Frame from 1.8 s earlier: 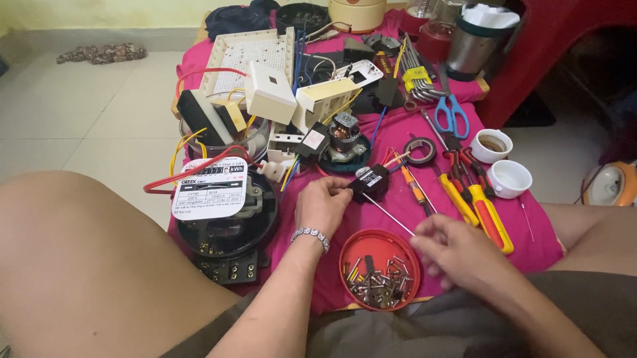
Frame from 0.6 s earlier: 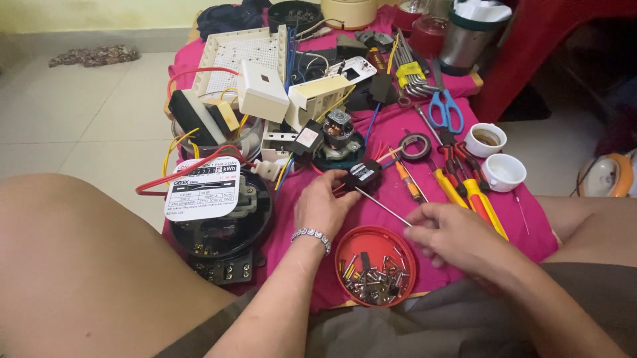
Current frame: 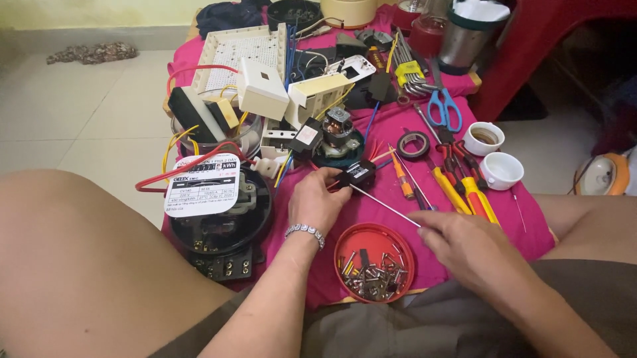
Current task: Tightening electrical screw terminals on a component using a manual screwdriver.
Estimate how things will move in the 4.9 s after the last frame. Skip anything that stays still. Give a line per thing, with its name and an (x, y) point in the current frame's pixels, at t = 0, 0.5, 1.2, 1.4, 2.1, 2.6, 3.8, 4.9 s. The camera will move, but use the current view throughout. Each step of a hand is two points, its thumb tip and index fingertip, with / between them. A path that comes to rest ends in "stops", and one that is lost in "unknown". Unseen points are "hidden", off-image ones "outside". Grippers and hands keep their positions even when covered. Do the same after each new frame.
long screwdriver with red handle: (418, 226) (416, 240) (412, 233) (415, 230) (414, 231) (412, 235) (414, 239) (418, 223)
left hand: (346, 191)/(337, 177) (343, 191)/(337, 178) (340, 192)/(333, 178) (340, 192)/(332, 179) (340, 192)/(333, 177) (337, 196)/(333, 178) (330, 185)/(334, 174) (332, 199)/(333, 179)
right hand: (425, 236)/(417, 221) (415, 257)/(401, 228) (419, 239)/(406, 229) (420, 242)/(410, 225) (422, 246)/(416, 228) (430, 233)/(412, 232) (432, 238)/(407, 236) (427, 235)/(415, 218)

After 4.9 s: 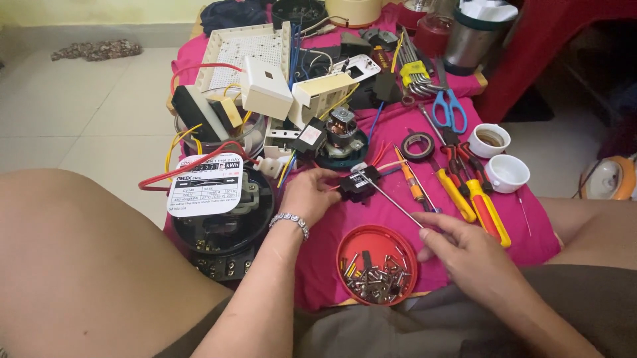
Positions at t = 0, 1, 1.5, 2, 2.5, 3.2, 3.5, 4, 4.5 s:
long screwdriver with red handle: (419, 225) (421, 210) (374, 163) (372, 165) (379, 159) (391, 166) (418, 226) (415, 238) (414, 236)
left hand: (333, 199)/(335, 179) (327, 190)/(328, 189) (336, 197)/(337, 194) (333, 200)/(336, 194) (338, 197)/(339, 186) (337, 190)/(334, 180) (335, 189)/(338, 183) stops
right hand: (428, 237)/(416, 219) (425, 235)/(419, 233) (371, 202)/(377, 183) (364, 201)/(370, 181) (368, 196)/(378, 175) (386, 207)/(392, 187) (432, 252)/(424, 235) (437, 266)/(427, 244) (429, 258)/(423, 239)

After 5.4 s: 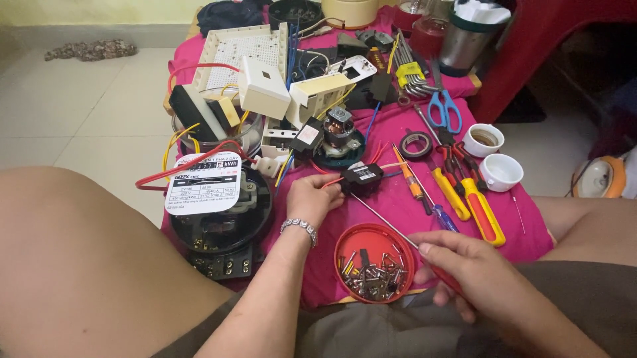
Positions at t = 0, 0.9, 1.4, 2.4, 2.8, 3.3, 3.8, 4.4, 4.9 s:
left hand: (336, 189)/(339, 182) (336, 190)/(339, 183) (336, 190)/(338, 183) (336, 191)/(338, 184) (337, 189)/(339, 182) (351, 193)/(341, 179) stops
right hand: (429, 248)/(414, 242) (423, 256)/(415, 252) (418, 258)/(415, 250) (416, 254)/(408, 241) (417, 261)/(411, 248) (423, 262)/(419, 247) (421, 262)/(419, 247) (414, 268)/(408, 242) (429, 253)/(405, 244)

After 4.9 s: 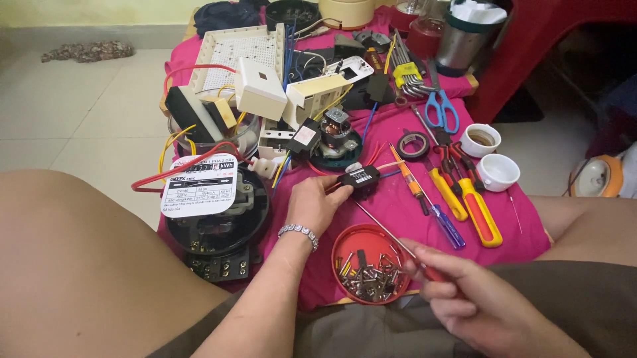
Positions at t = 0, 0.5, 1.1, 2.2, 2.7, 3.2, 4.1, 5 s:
long screwdriver with red handle: (410, 254) (408, 251) (407, 252) (404, 255) (404, 253) (402, 252) (433, 175) (446, 171)
small black circuit breaker with wires: (358, 180) (358, 180) (358, 181) (357, 182) (358, 180) (357, 179) (379, 161) (400, 179)
left hand: (346, 192)/(337, 183) (346, 192)/(336, 181) (346, 191)/(336, 182) (345, 192)/(333, 184) (345, 191)/(336, 184) (346, 190)/(336, 182) (361, 169)/(355, 176) (339, 166)/(360, 181)
right hand: (426, 254)/(402, 246) (412, 265)/(408, 253) (410, 268)/(404, 253) (404, 268)/(392, 245) (414, 256)/(389, 239) (413, 252)/(387, 238) (417, 184)/(416, 184) (420, 174)/(430, 181)

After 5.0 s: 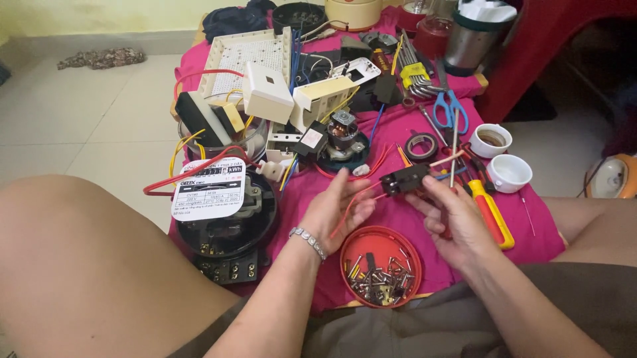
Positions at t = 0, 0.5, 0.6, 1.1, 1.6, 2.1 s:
long screwdriver with red handle: (453, 172) (460, 171) (454, 170) (451, 172) (447, 172) (426, 171)
small black circuit breaker with wires: (406, 180) (414, 168) (411, 170) (409, 171) (406, 174) (389, 177)
left hand: (344, 168)/(365, 182) (370, 184)/(366, 171) (371, 184)/(365, 169) (370, 182)/(368, 173) (368, 181)/(367, 180) (366, 180)/(367, 172)
right hand: (426, 175)/(437, 182) (434, 172)/(447, 183) (429, 175)/(442, 184) (427, 171)/(441, 185) (426, 175)/(435, 184) (411, 189)/(407, 186)

